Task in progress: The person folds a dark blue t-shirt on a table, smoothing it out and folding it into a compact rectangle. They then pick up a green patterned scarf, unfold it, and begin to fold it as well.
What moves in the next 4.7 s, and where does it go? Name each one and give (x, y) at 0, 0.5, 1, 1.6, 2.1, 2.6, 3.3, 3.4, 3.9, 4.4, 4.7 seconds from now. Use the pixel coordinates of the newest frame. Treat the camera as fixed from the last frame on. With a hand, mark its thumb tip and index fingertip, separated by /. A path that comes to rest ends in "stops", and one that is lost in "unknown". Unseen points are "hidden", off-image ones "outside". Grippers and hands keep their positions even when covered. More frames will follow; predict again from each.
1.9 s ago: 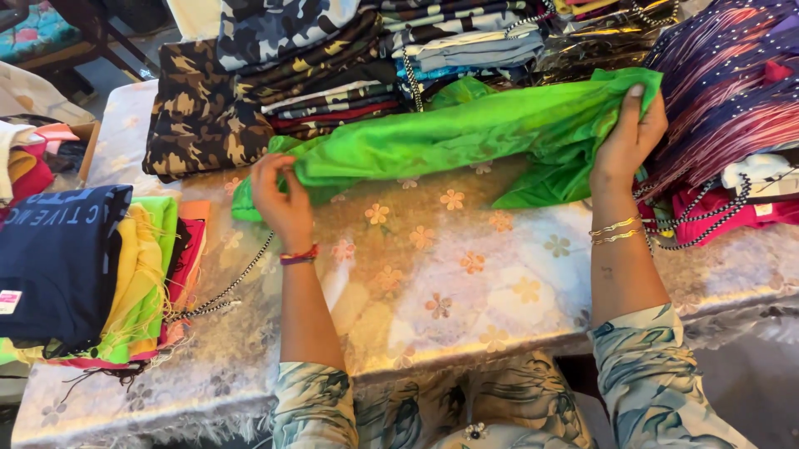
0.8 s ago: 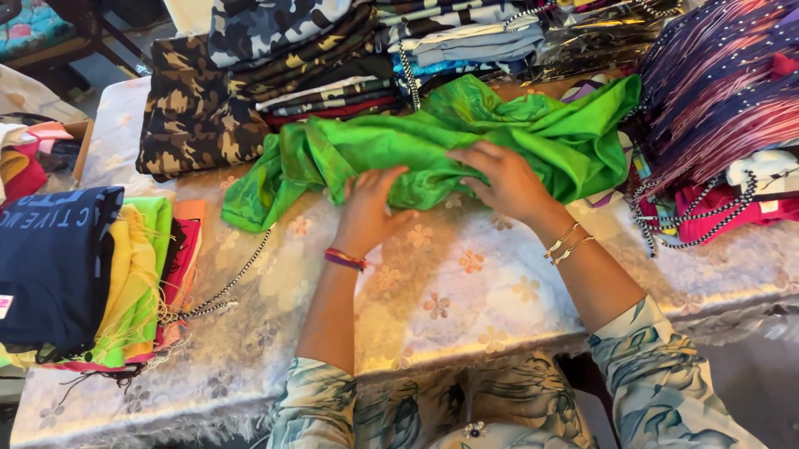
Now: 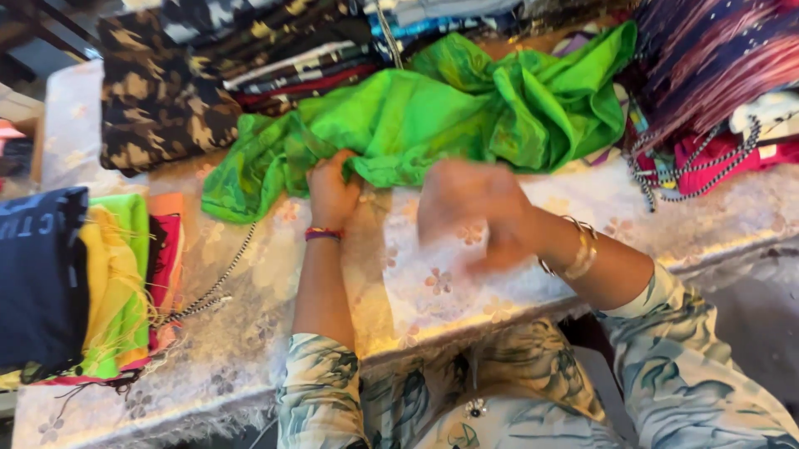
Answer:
green patterned scarf: (418, 125) (422, 138) (430, 140) (430, 137) (434, 136) (429, 123) (434, 133) (432, 134) (425, 136) (411, 142) (432, 133)
left hand: (360, 174)/(355, 156) (365, 179)/(364, 167) (370, 184)/(368, 170) (369, 183)/(368, 169) (370, 181)/(370, 166) (390, 182)/(392, 171) (314, 143)/(306, 137) (324, 156)/(316, 142) (230, 161)/(229, 152) (162, 189)/(167, 171) (422, 194)/(415, 174)
right hand: (461, 272)/(439, 243) (641, 423)/(620, 432) (631, 396)/(633, 400) (642, 386)/(634, 394) (640, 396)/(620, 392) (407, 204)/(396, 153) (474, 133)/(472, 117) (490, 122)/(486, 103) (506, 105)/(512, 92) (471, 130)/(476, 122) (435, 182)/(433, 171)

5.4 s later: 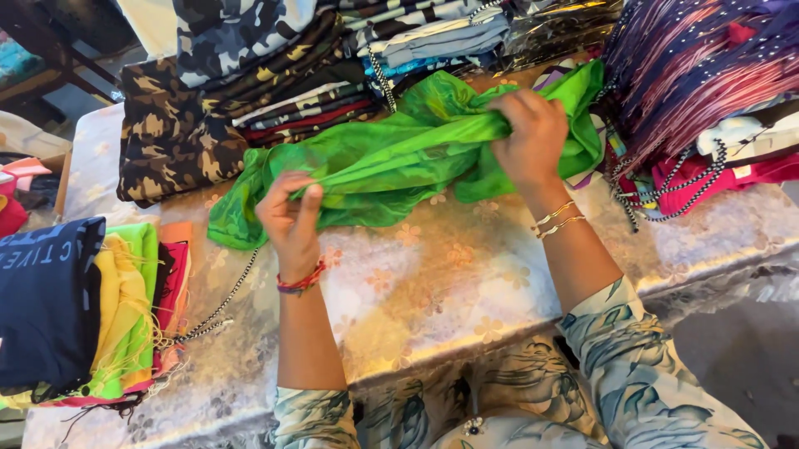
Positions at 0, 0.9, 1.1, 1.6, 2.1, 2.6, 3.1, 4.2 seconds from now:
green patterned scarf: (409, 155) (414, 162) (427, 150) (425, 148) (419, 198) (390, 209) (399, 212) (388, 179)
left hand: (315, 184)/(313, 183) (427, 288)/(435, 282) (361, 190)/(359, 178) (426, 225)/(416, 183) (445, 246)/(447, 259) (317, 173)/(307, 160) (394, 200)/(397, 185) (393, 215)/(415, 212)
right hand: (499, 135)/(492, 112) (634, 69)/(626, 67) (627, 66)/(617, 51) (643, 53)/(622, 58) (483, 127)/(470, 123) (442, 243)/(423, 244) (426, 168)/(424, 163) (554, 94)/(549, 77)

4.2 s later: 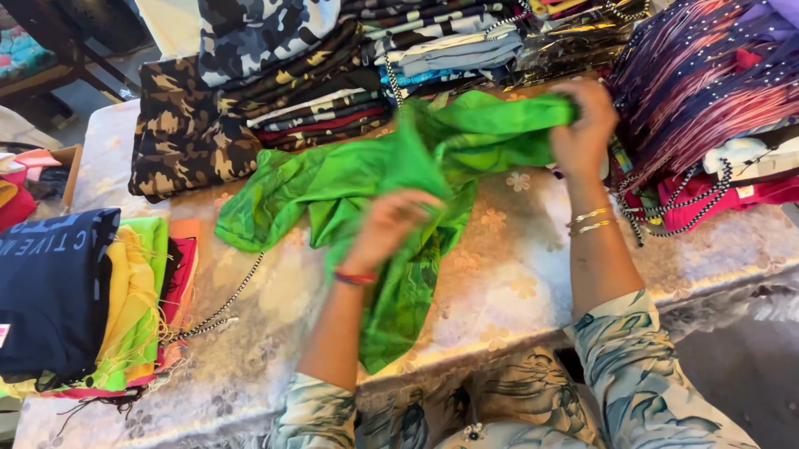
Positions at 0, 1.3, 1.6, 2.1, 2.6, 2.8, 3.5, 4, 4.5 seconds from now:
green patterned scarf: (399, 181) (433, 202) (442, 181) (400, 180) (390, 192) (386, 195) (388, 196) (400, 192) (394, 189)
left hand: (403, 217)/(426, 214) (450, 315)/(469, 315) (321, 214)/(332, 205) (185, 195)/(183, 188) (147, 233)/(135, 233) (140, 234)/(133, 230) (147, 237)/(139, 232) (163, 231)/(156, 226) (172, 220)/(163, 216)
right hand: (565, 107)/(561, 89) (531, 118)/(536, 104) (560, 104)/(561, 95) (552, 112)/(557, 101) (604, 110)/(611, 85) (504, 135)/(512, 107) (448, 176)/(435, 160) (449, 352)/(373, 314) outside

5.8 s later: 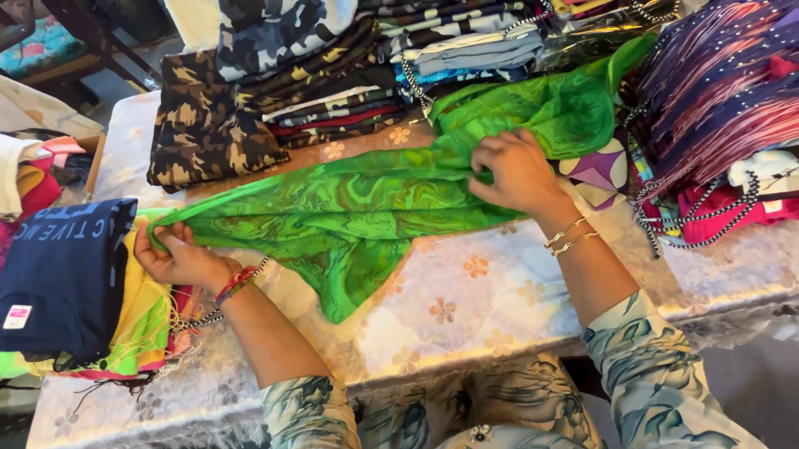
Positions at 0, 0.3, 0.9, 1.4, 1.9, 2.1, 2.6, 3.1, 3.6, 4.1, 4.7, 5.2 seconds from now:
green patterned scarf: (406, 190) (408, 189) (431, 168) (502, 172) (401, 136) (439, 138) (450, 139) stops
left hand: (155, 228)/(147, 225) (157, 229)/(148, 226) (241, 195)/(220, 184) (418, 242)/(408, 230) (258, 199)/(248, 192) (289, 215)/(268, 196) (291, 213)/(268, 184) (270, 194)/(266, 185) (273, 206)/(261, 194) (283, 201)/(271, 197) (277, 197)/(275, 190) (258, 193)/(253, 192)
right hand: (472, 177)/(483, 168) (489, 173)/(487, 148) (582, 112)/(591, 81) (661, 83)/(661, 67) (605, 111)/(594, 82) (610, 105)/(600, 83) (615, 104)/(606, 82) (620, 102)/(614, 81) (622, 101)/(614, 82) (633, 100)/(626, 82) (637, 100)/(629, 82) (635, 107)/(626, 81)

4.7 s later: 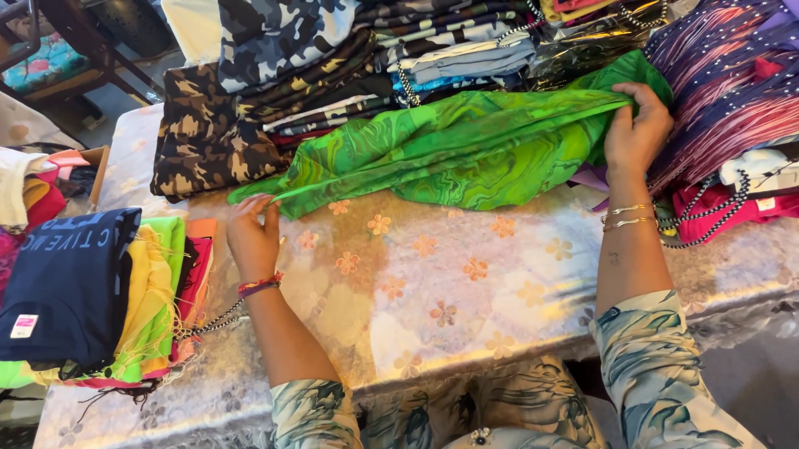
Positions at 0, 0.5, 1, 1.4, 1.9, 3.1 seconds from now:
green patterned scarf: (449, 145) (449, 148) (446, 150) (434, 151) (433, 155) (429, 158)
left hand: (274, 204)/(272, 197) (256, 201)/(250, 200) (216, 209)/(219, 210) (389, 202)/(362, 176) (424, 203)/(414, 177) (382, 193)/(385, 180)
right hand: (627, 106)/(619, 88) (625, 113)/(615, 88) (593, 111)/(582, 96) (456, 178)/(451, 163) (454, 187)/(445, 168) (471, 177)/(463, 159)

